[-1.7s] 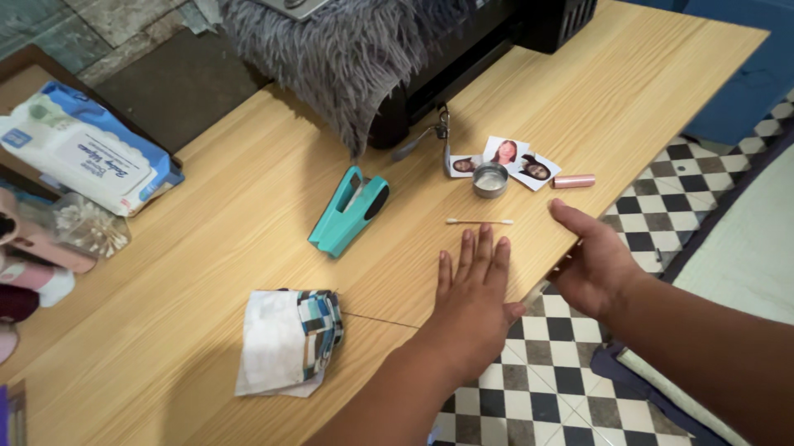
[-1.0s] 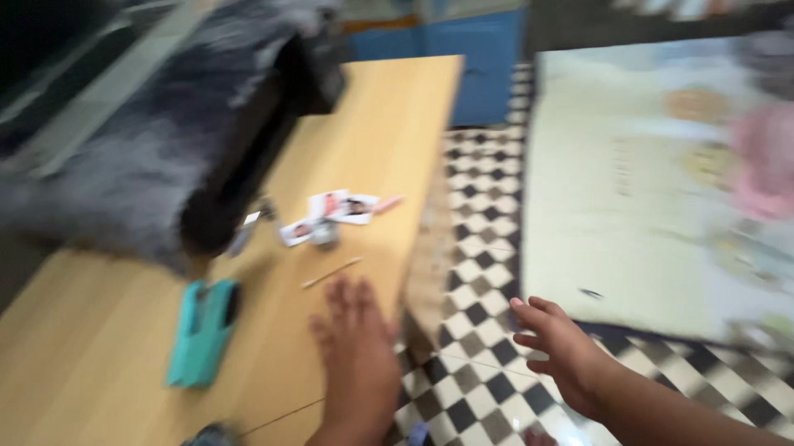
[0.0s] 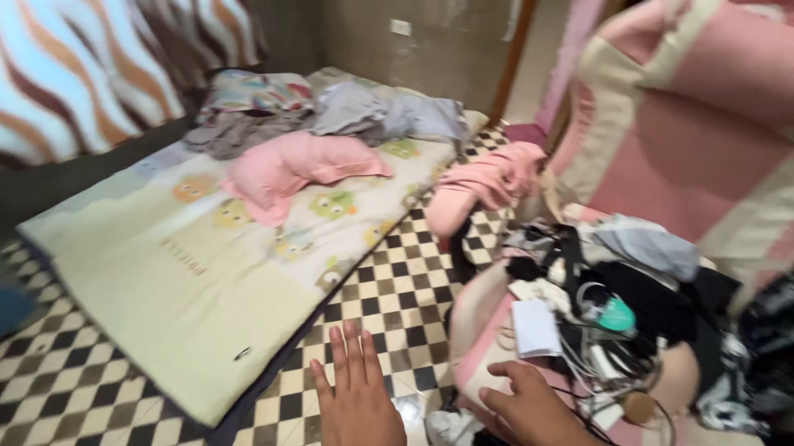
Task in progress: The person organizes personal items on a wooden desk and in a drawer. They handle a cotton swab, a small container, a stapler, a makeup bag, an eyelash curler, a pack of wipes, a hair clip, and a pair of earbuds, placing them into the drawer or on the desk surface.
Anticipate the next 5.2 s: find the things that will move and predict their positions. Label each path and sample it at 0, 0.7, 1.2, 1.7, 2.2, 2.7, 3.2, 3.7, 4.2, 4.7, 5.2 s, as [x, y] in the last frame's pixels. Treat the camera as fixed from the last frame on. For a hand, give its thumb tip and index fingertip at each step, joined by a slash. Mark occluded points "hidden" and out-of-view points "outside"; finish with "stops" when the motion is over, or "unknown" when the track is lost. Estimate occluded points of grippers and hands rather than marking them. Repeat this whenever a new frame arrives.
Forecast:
left hand: [376, 392]/[360, 327] [538, 392]/[529, 348] [529, 361]/[522, 328] [445, 312]/[424, 252] [34, 403]/outside outside outside outside outside outside outside
right hand: [486, 394]/[493, 372] [605, 411]/[608, 410] [594, 410]/[589, 406] [485, 307]/[486, 256] [161, 313]/[103, 241] outside outside outside/[14, 430] outside outside outside

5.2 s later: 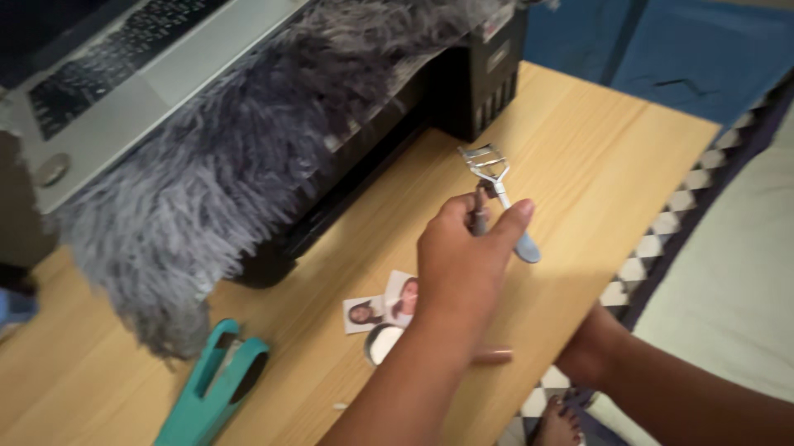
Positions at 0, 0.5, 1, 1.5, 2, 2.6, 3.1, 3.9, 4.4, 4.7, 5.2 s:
metal eyelash curler with blue handles: [493, 187] [479, 196] [704, 236] outside [703, 364] outside outside outside hidden hidden hidden
wooden desk drawer: hidden hidden [678, 386] outside outside stops
cream zippered makeup bag: hidden hidden hidden [774, 368] [774, 368] [774, 368] [686, 359] outside [780, 233] outside outside
left hand: [530, 204]/[492, 206] [522, 221]/[489, 217] [662, 261]/[609, 241] outside/[772, 386] [677, 379]/[632, 369] [782, 373]/[761, 376] [603, 322]/[587, 320] outside [625, 122]/[629, 140] [674, 166]/[633, 175] [704, 334]/[666, 330]
right hand: [548, 272]/[515, 276] [594, 276]/[555, 288] [694, 434]/[747, 434] outside outside/[793, 402] outside outside outside outside outside outside

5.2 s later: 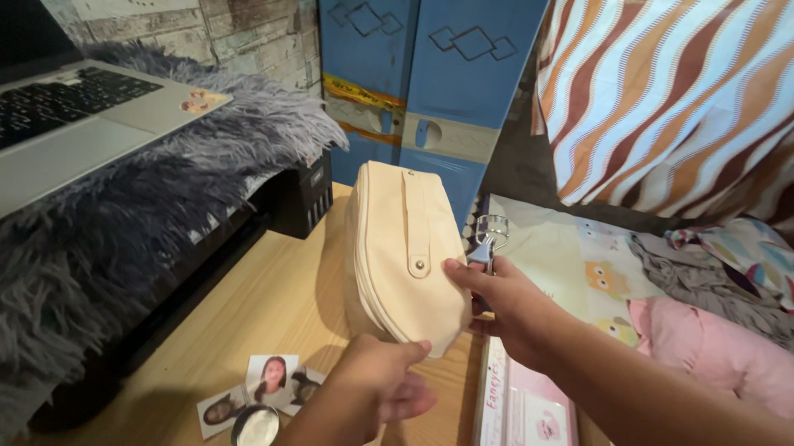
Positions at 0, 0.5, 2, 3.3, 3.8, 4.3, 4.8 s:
metal eyelash curler with blue handles: [486, 247] [486, 260] [480, 161] [499, 231] [501, 229] [519, 222] [563, 242]
cream zippered makeup bag: [403, 260] [409, 261] [438, 272] [411, 268] [418, 270] [413, 273] [419, 272]
left hand: [425, 343]/[416, 351] [433, 346]/[439, 335] [330, 283]/[339, 275] [308, 269]/[309, 273] [322, 282]/[329, 293] [491, 256]/[464, 258] [496, 282]/[489, 283]
right hand: [452, 263]/[458, 269] [453, 282]/[460, 287] [461, 174]/[436, 184] [490, 245]/[479, 252] [489, 245]/[473, 232] [500, 233]/[480, 222] [541, 247]/[514, 251]

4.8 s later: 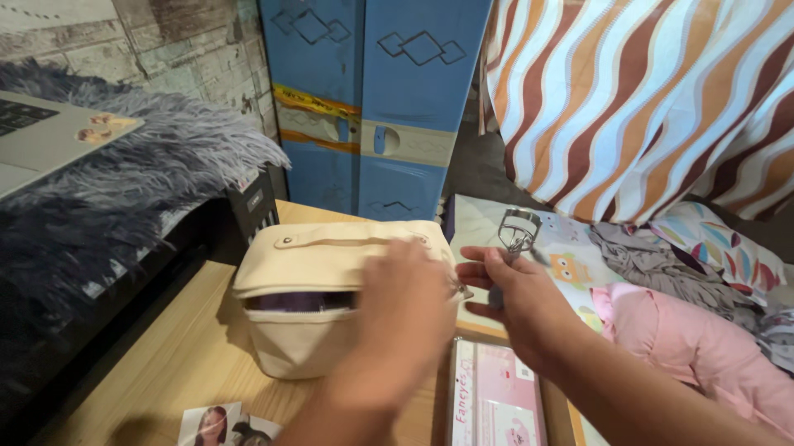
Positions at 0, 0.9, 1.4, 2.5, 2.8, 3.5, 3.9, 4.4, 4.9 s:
metal eyelash curler with blue handles: [514, 245] [354, 269] hidden hidden hidden hidden hidden hidden hidden
cream zippered makeup bag: [337, 295] [351, 300] [354, 289] [334, 289] [340, 291] [348, 284] [339, 292] [338, 293] [356, 292]
left hand: [443, 291]/[437, 293] [340, 266]/[333, 267] [367, 270]/[365, 256] [392, 273]/[393, 276] [391, 286]/[395, 291] [432, 279]/[432, 288] [436, 258]/[427, 260] [431, 254]/[425, 259] [230, 269]/[222, 270]
right hand: [492, 252]/[467, 256] [381, 285]/[379, 266] [421, 262]/[432, 237] [445, 272]/[444, 270] [440, 269]/[442, 268] [443, 269]/[442, 264] [434, 260]/[441, 265] [444, 275]/[448, 264] [457, 275]/[468, 266]

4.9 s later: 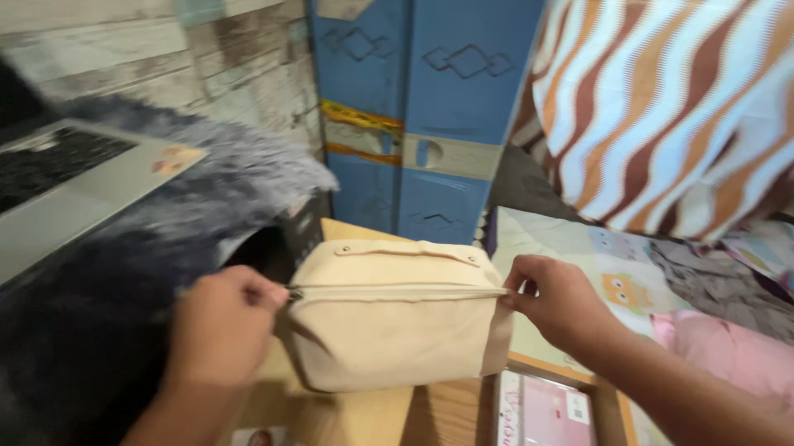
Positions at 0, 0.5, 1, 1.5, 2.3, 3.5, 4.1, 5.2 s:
wooden desk drawer: [515, 406] [515, 406] [515, 406] [515, 406] [515, 406] [515, 406] outside outside
cream zippered makeup bag: [399, 316] [379, 327] [467, 381] outside [423, 434] outside [407, 438] outside
left hand: [280, 293]/[272, 294] [287, 305]/[287, 310] [329, 302]/[332, 302] outside/[448, 445] outside outside [356, 445]/outside outside
right hand: [500, 299]/[511, 290] [353, 318]/[363, 302] [475, 293]/[507, 307] [542, 370]/[564, 376] [411, 364]/[420, 373] outside outside outside

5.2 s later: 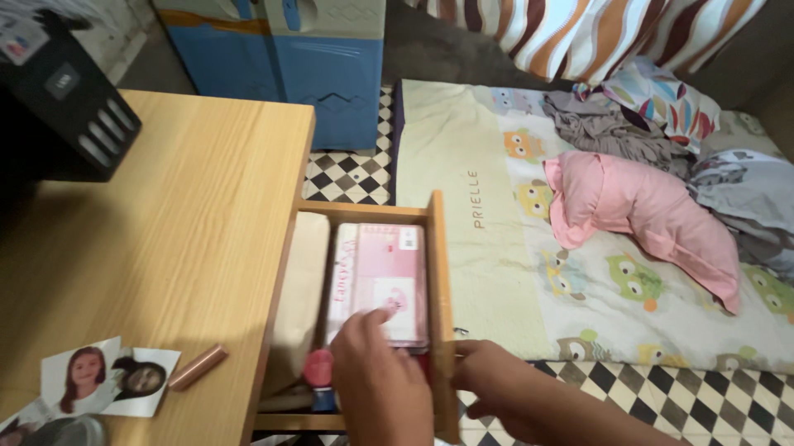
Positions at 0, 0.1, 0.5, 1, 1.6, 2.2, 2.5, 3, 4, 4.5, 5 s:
wooden desk drawer: [360, 316] [346, 318] [309, 293] [252, 282] hidden hidden hidden hidden hidden hidden hidden
left hand: [396, 352]/[379, 309] [406, 349]/[413, 309] [380, 367]/[378, 358] [362, 371]/[361, 350] outside outside outside outside outside outside unknown
right hand: [448, 383]/[427, 369] [428, 381]/[407, 365] [422, 367]/[420, 339] [515, 391]/[506, 369] outside outside outside outside outside unknown

